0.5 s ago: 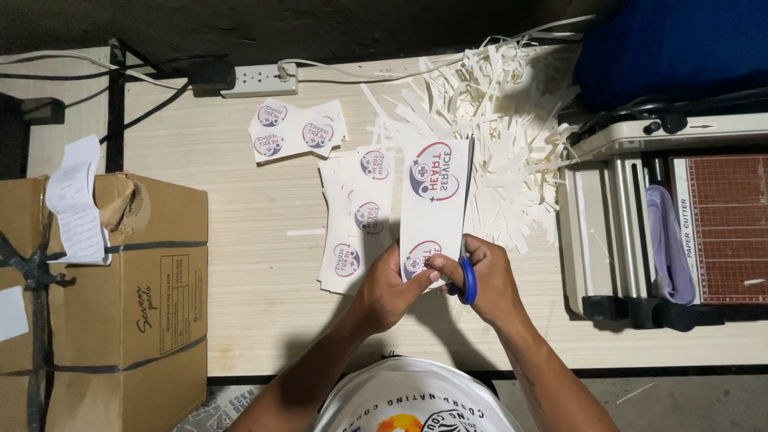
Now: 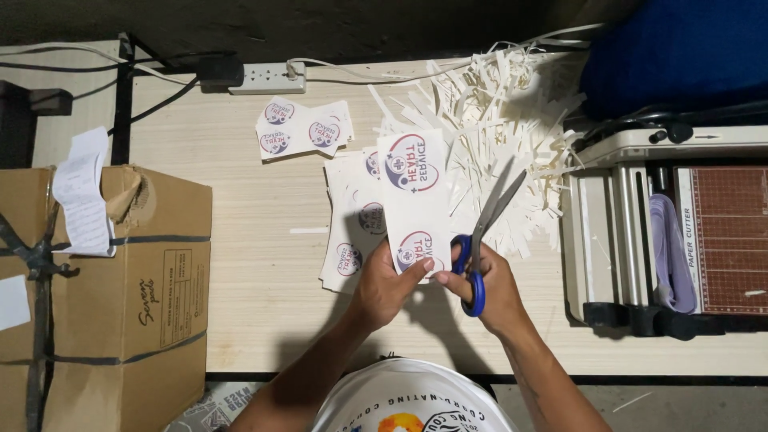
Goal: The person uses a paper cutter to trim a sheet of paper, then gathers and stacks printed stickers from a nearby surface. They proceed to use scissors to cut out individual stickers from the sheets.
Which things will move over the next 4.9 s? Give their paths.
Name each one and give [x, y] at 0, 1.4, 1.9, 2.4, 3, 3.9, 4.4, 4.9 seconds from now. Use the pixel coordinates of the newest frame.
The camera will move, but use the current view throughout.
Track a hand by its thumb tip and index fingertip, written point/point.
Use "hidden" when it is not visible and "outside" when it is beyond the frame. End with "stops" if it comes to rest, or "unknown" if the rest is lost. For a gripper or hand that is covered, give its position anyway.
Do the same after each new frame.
blue-handled scissors: [478, 240] [450, 229] [449, 236] [453, 240] [471, 209] [432, 271] [435, 268] [438, 258]
white sticker sheet with two heart logos: [415, 204] [303, 123] [298, 130] stops
white sticker sheet with two heart logos: [372, 192] [372, 192] [375, 185] [370, 190] [368, 246] [330, 227] [330, 225] [344, 230]
left hand: [430, 261]/[432, 243] [283, 137]/[284, 137] [379, 211]/[352, 190] [381, 209]/[373, 197] [413, 259]/[412, 242] [400, 217]/[396, 207] [401, 217]/[401, 208] [410, 229]/[412, 221]
right hand: [438, 275]/[449, 264] [426, 251]/[435, 255] [426, 257]/[436, 261] [428, 262]/[437, 264] [435, 241]/[441, 234] [411, 310]/[419, 304] [413, 301]/[421, 307] [414, 295]/[423, 297]

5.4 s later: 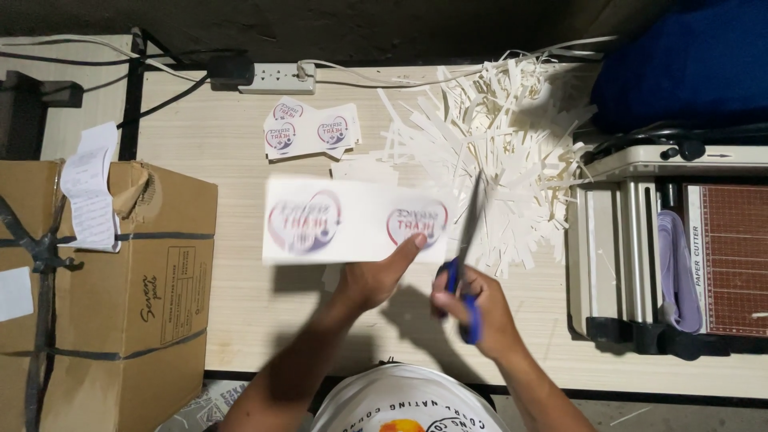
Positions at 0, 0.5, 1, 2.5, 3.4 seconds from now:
blue-handled scissors: [464, 257] [498, 228] [436, 283] [438, 276] [446, 261]
white sticker sheet with two heart logos: [359, 222] [429, 189] [384, 144] [393, 144] [415, 170]
left hand: [421, 239]/[421, 227] [435, 250]/[427, 221] [406, 209]/[398, 184] [410, 215]/[402, 193] [420, 237]/[414, 210]
right hand: [434, 291]/[436, 289] [450, 256]/[455, 254] [416, 322]/[421, 310] [414, 313]/[423, 310] [420, 294]/[430, 301]

